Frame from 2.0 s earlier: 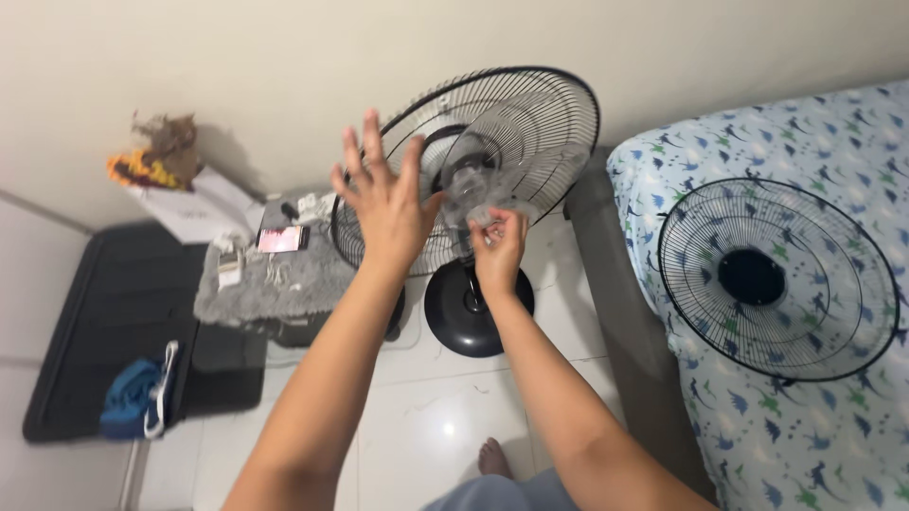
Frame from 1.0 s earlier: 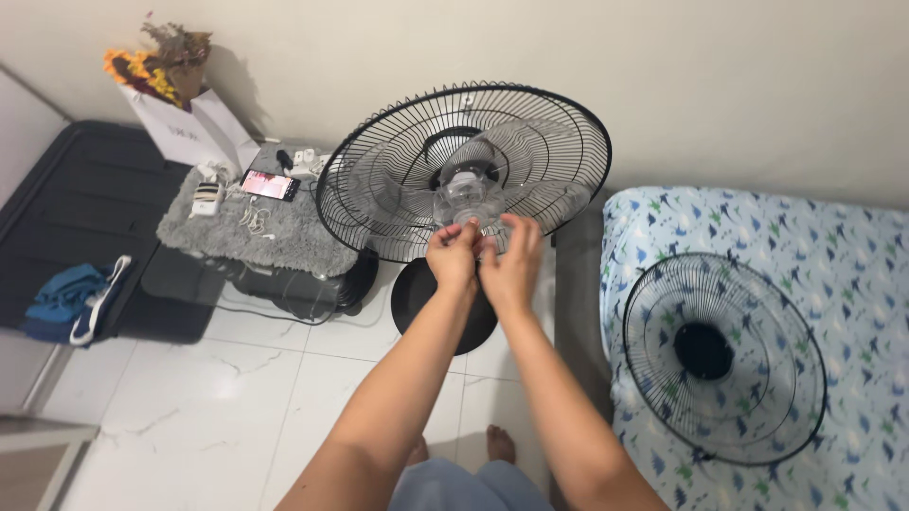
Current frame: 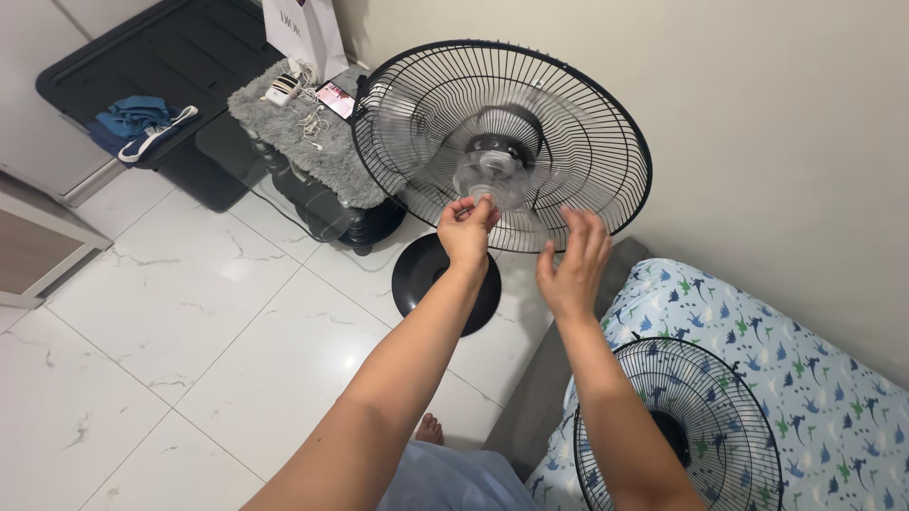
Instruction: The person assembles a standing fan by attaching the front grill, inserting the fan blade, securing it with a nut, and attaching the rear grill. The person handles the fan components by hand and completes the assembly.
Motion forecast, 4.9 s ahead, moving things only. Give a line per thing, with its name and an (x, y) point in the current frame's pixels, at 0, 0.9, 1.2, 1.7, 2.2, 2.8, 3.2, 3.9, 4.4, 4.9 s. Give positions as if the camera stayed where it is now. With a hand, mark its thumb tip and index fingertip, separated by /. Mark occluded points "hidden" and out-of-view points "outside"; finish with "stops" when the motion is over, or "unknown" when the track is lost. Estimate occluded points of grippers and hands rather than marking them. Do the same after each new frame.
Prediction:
right hand: (549, 247)/(564, 211) (555, 271)/(579, 235) (515, 334)/(515, 326) (532, 286)/(530, 274) (548, 234)/(563, 192) (530, 239)/(550, 175) (539, 252)/(566, 205) (554, 217)/(569, 161) (524, 294)/(526, 276) (510, 243)/(510, 219)

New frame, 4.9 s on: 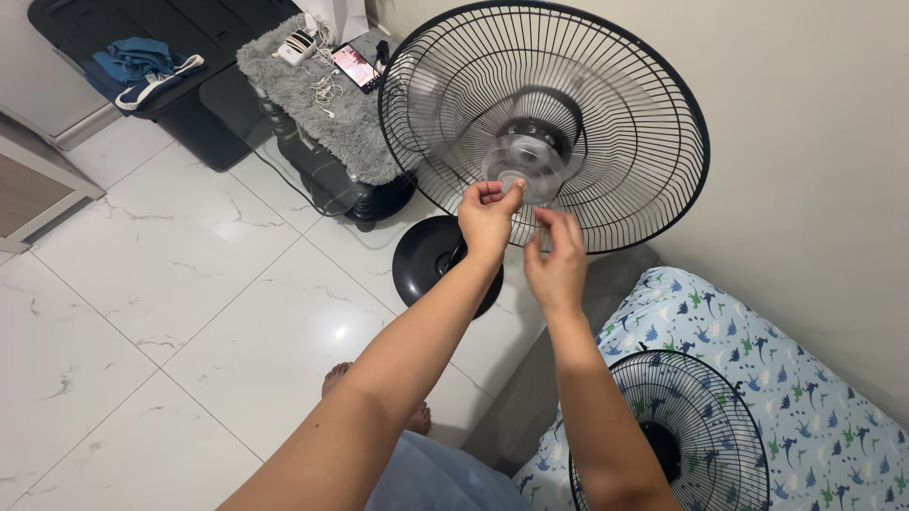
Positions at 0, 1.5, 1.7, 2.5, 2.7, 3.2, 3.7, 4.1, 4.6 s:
clear plastic fan blade: (524, 160) (535, 140) (536, 156) (535, 121) (536, 118) (542, 128) (539, 127) (538, 119) (535, 117)
translucent plastic blade nut: (511, 182) (520, 172) (519, 172) (520, 165) (520, 167) (525, 165) (524, 167) stops
left hand: (521, 182)/(501, 186) (463, 170)/(488, 127) (439, 237)/(441, 211) (470, 154)/(491, 145) (476, 154)/(510, 132) (495, 133)/(533, 90) (504, 144)/(542, 106) (499, 135)/(534, 100) (503, 140)/(530, 104)
right hand: (534, 236)/(537, 211) (506, 180)/(525, 171) (507, 178)/(529, 174) (505, 162)/(529, 172) (505, 163)/(529, 175) (513, 164)/(533, 164) (510, 167)/(531, 169) (513, 170)/(521, 161) (515, 168)/(544, 173)

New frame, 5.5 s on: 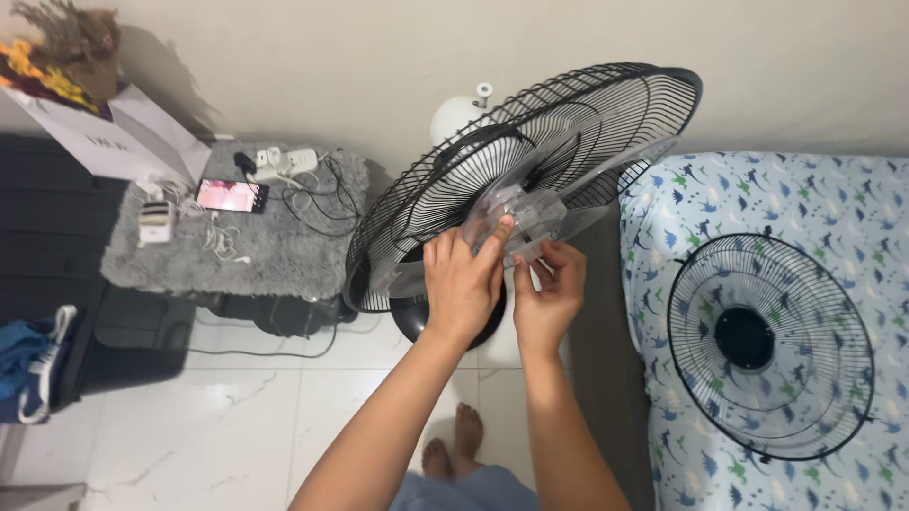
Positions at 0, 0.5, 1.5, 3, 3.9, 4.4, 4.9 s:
left hand: (500, 258)/(507, 216) (496, 260)/(506, 222) (495, 265)/(499, 231) (491, 265)/(492, 231) (483, 284)/(518, 232) (490, 311)/(492, 275) (529, 265)/(512, 269)
right hand: (515, 259)/(540, 248) (518, 262)/(542, 249) (513, 265)/(550, 260) (511, 260)/(527, 258) (526, 254)/(533, 264) (535, 253)/(537, 265) (540, 257)/(540, 273)

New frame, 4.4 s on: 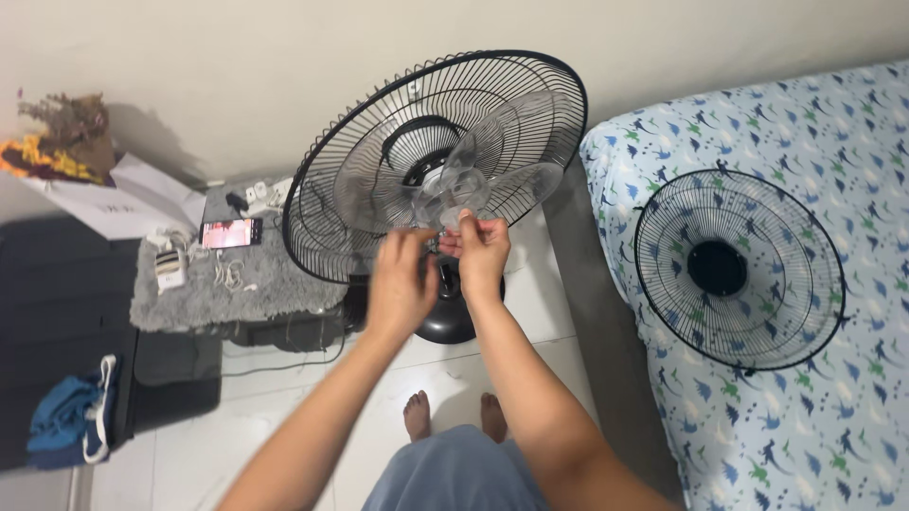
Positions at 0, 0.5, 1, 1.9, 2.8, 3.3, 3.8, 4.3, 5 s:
translucent plastic blade nut: (454, 217) (463, 224) (452, 223) (463, 231) (472, 223) (461, 222) (465, 221) (468, 230) (476, 220)
left hand: (430, 265)/(424, 234) (464, 224)/(455, 233) (458, 219)/(446, 231) (473, 228)/(460, 239) (495, 352)/(498, 333) (406, 288)/(401, 247) (453, 418)/(456, 399) (451, 396)/(461, 378) (425, 252)/(443, 207)
right hand: (466, 213)/(473, 224) (474, 216)/(478, 230) (471, 228)/(478, 216) (490, 246)/(470, 227) (467, 238)/(482, 223) (455, 236)/(471, 221) (456, 233)/(475, 218) (455, 236)/(476, 224) (463, 227)/(483, 219)

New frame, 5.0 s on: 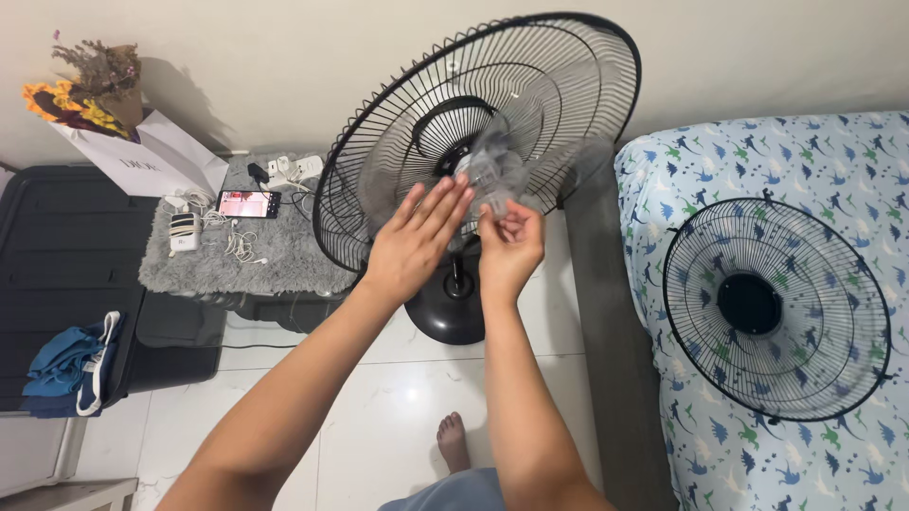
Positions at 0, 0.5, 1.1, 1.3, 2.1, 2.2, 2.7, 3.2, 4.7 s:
clear plastic fan blade: (491, 175) (478, 177) (467, 167) (470, 168) (460, 166) (449, 151) (449, 157) (436, 146) (463, 172)
translucent plastic blade nut: (498, 204) (485, 213) (484, 207) (492, 207) (485, 215) (487, 214) (471, 226) (488, 220) (480, 229)
left hand: (442, 231)/(465, 184) (456, 207)/(458, 157) (442, 205)/(445, 167) (442, 204)/(444, 170) (449, 226)/(442, 178) (442, 205)/(429, 160) (400, 154)/(416, 109) (417, 158)/(425, 125) (400, 146)/(424, 115)
right hand: (484, 210)/(505, 204) (468, 220)/(490, 204) (475, 214)/(484, 206) (483, 208)/(500, 206) (475, 225)/(498, 211) (480, 228)/(502, 214) (472, 232)/(484, 226) (477, 234)/(497, 227) (495, 219)/(477, 234)

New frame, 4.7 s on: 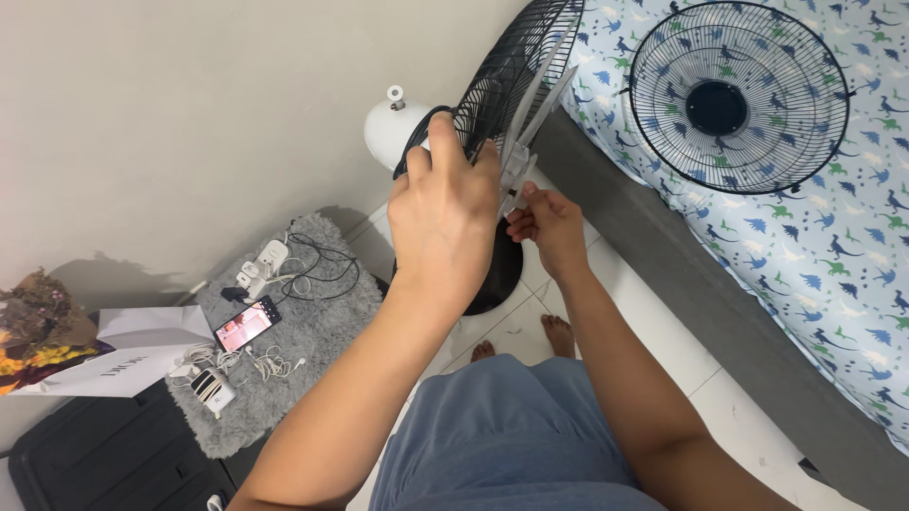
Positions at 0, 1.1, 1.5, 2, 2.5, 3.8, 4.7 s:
clear plastic fan blade: (511, 165) (514, 170) (514, 171) (513, 176) (507, 173) (481, 177) (474, 167)
translucent plastic blade nut: (521, 200) (526, 194) (526, 192) (527, 199) (520, 203) (500, 192) (487, 181)
left hand: (472, 181)/(479, 142) (474, 185)/(482, 146) (474, 185)/(483, 145) (472, 185)/(480, 146) (470, 185)/(482, 146) (460, 161)/(470, 140) (466, 185)/(459, 179)
right hand: (531, 183)/(519, 206) (520, 212)/(541, 188) (530, 201)/(537, 186) (522, 222)/(542, 185) (536, 206)/(526, 190) (515, 181)/(502, 206) (484, 197)/(506, 189)

